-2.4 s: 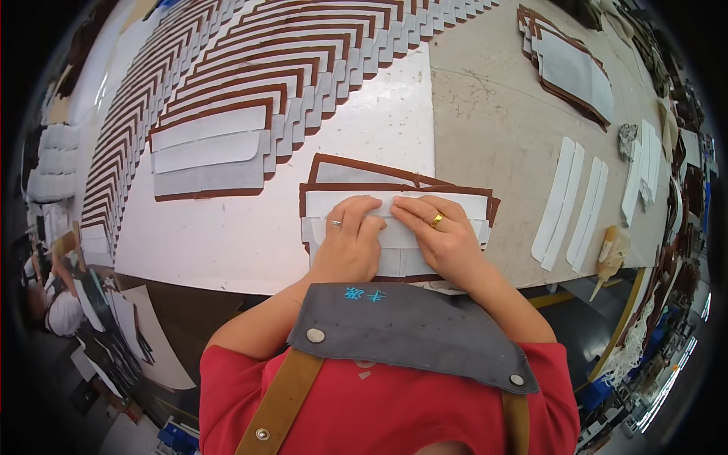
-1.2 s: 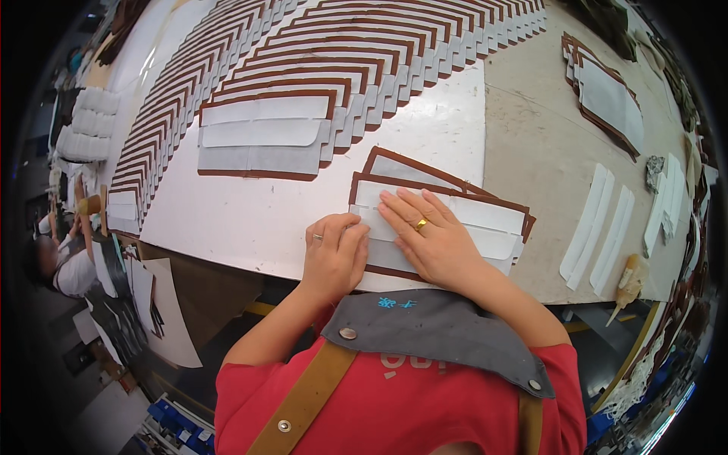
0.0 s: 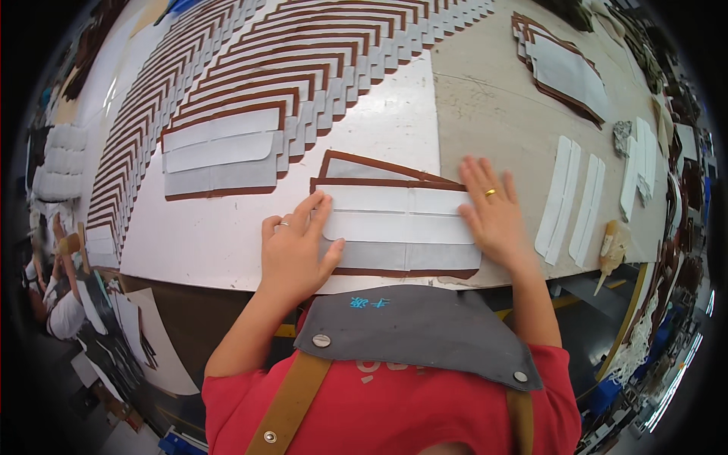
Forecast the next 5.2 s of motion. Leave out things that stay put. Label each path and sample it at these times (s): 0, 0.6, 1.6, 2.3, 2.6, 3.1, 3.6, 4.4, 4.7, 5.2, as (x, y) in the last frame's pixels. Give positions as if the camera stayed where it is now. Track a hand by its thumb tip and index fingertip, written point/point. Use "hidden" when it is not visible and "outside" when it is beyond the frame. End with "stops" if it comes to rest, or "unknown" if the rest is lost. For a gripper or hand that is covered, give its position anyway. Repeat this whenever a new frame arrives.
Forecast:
brown-edged grey panel with white strip: (398, 227) (402, 229) (406, 229) (314, 218) (215, 179) (218, 167) (213, 171) (210, 165) stops
left hand: (335, 239)/(325, 204) (325, 216)/(318, 182) (320, 206)/(311, 191) (225, 193)/(228, 185) (149, 170)/(151, 168) (165, 150)/(158, 146) (241, 145)/(231, 112) (261, 127)/(258, 98) (316, 152)/(319, 121) (351, 181)/(360, 153)
right hand: (462, 206)/(467, 168) (484, 198)/(484, 191) (489, 208)/(488, 215) (415, 190)/(428, 203) (278, 138)/(292, 152) (273, 130)/(288, 139) (275, 134)/(289, 144) (553, 162)/(558, 164) (555, 163)/(556, 163) (556, 144)/(558, 145)

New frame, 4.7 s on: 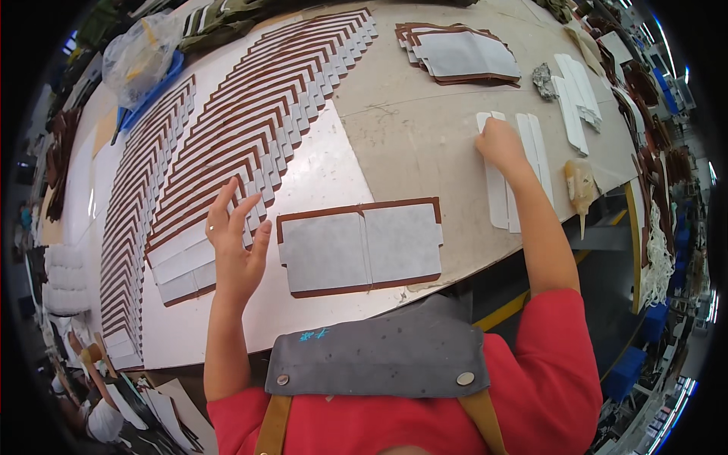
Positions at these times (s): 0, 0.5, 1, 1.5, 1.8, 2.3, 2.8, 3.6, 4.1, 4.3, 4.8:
white slotted strip: (495, 176) (494, 176) (485, 144) (357, 168) (355, 201) (363, 240) stops
left hand: (265, 223)/(258, 198) (299, 236)/(298, 212) (297, 249)/(298, 227) (310, 230)/(309, 213) (294, 235)/(296, 231) (301, 272)/(293, 265) (303, 268)/(299, 244) (295, 267)/(294, 245) (320, 252)/(319, 237) (346, 256)/(347, 241) (350, 261)/(356, 246)
right hand: (485, 139)/(486, 139) (479, 121)/(482, 121) (479, 96)/(482, 98) (459, 141)/(440, 138) (449, 175)/(439, 164) (437, 249)/(446, 220) (434, 250)/(428, 229) (431, 245)/(423, 220) (421, 214)/(420, 206) (377, 219)/(375, 210) (377, 220)/(374, 216)

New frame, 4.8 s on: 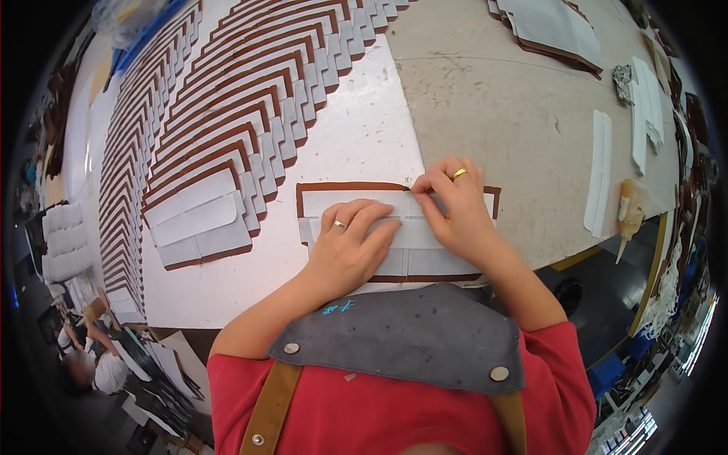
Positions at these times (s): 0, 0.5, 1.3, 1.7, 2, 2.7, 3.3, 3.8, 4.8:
brown-edged grey panel: (403, 232) (403, 232) (379, 236) (231, 252) (193, 238) (194, 237) (186, 243) (190, 237) (190, 237)
white slotted strip: (403, 218) (407, 219) (361, 233) (210, 256) (181, 234) (183, 229) (176, 234) (185, 228) (185, 228)
left hand: (383, 238)/(394, 225) (378, 240)/(402, 219) (298, 233)/(279, 204) (189, 247)/(169, 230) (153, 246)/(140, 237) (156, 246)/(144, 235) (229, 204)/(208, 174) (190, 207)/(159, 187) (466, 214)/(489, 191)
right hand: (424, 196)/(422, 193) (424, 214)/(414, 202) (433, 197)/(434, 188) (343, 195)/(328, 173) (227, 184)/(223, 167) (265, 194)/(241, 190) (263, 195)/(239, 189) (436, 164)/(427, 147) (545, 48)/(539, 27)

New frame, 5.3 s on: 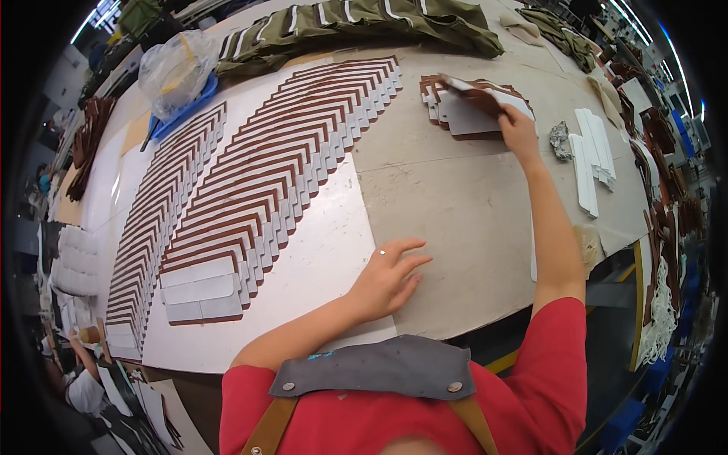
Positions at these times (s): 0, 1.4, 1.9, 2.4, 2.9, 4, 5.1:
white slotted strip: (533, 250) (533, 250) (533, 250) (533, 250) (533, 250) (510, 172) (378, 299)
stack of brown-edged grey panels: (478, 98) (353, 297) (352, 299) (357, 304) (367, 299) stops
brown-edged grey panel: (480, 94) (355, 302) (356, 302) (361, 306) (370, 302) stops
left hand: (415, 277)/(428, 258) (291, 299)/(274, 260) (291, 305)/(291, 290) (282, 301)/(262, 268) (347, 323)/(320, 283) (318, 302)/(324, 285) (318, 327)/(307, 323)
right hand: (501, 113)/(497, 101) (348, 313)/(340, 273) (405, 268)/(398, 236) (425, 250)/(417, 228) (404, 298)/(409, 256) (534, 161)/(531, 158) (440, 303)/(444, 278)

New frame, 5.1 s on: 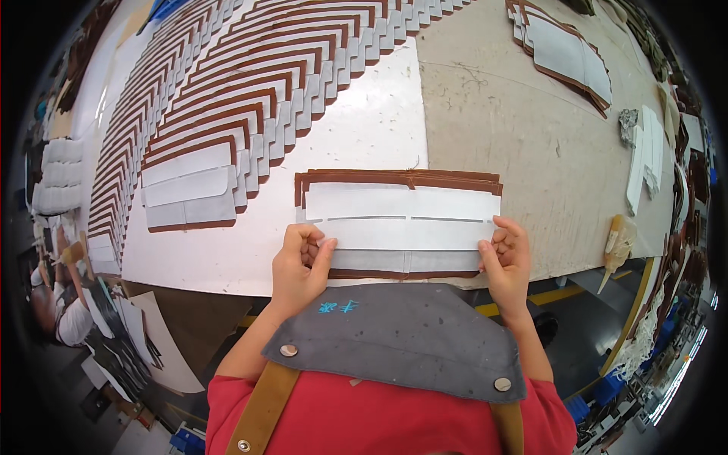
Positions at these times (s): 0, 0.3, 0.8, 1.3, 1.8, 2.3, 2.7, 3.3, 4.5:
white slotted strip: (406, 218) (405, 213) (405, 215) (404, 214) (406, 213) (406, 212) (406, 211) (404, 213) (418, 208)
left hand: (331, 243)/(318, 236) (330, 239)/(328, 216) (331, 239)/(328, 209) (326, 237)/(327, 205) (324, 236)/(321, 207) (384, 241)/(397, 221) (386, 242)/(400, 217) (390, 239)/(394, 226) (375, 193)/(385, 167)
right hand: (481, 245)/(493, 217) (477, 243)/(477, 221) (477, 244)/(475, 222) (476, 245)/(474, 217) (475, 240)/(473, 211) (456, 212)/(454, 196) (433, 196)/(431, 181) (431, 197)/(427, 189) (488, 200)/(497, 176)

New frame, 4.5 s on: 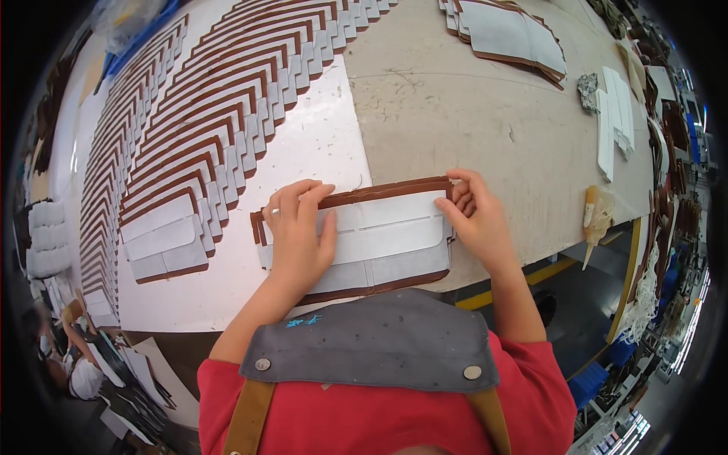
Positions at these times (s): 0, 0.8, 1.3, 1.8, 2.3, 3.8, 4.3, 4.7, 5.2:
white slotted strip: (364, 229) (355, 230) (344, 230) (353, 228) (343, 237) (163, 241) (164, 239) (158, 242) (162, 237)
brown-edged grey panel: (364, 241) (357, 242) (348, 242) (356, 239) (347, 248) (167, 253) (167, 250) stops
left hand: (328, 218)/(331, 191) (344, 244)/(353, 216) (311, 261)/(306, 234) (264, 241)/(248, 217) (267, 245)/(245, 215) (128, 252)/(117, 245) (136, 241)/(128, 231) (191, 233)/(183, 216) (147, 210)/(147, 199)
right hand: (444, 202)/(449, 176) (443, 195)/(438, 167) (350, 213)/(340, 189) (377, 198)/(375, 193) (373, 203)/(376, 192) (198, 208)/(212, 213) (202, 205)/(214, 210) (232, 167)/(253, 168) (551, 218)/(544, 223)

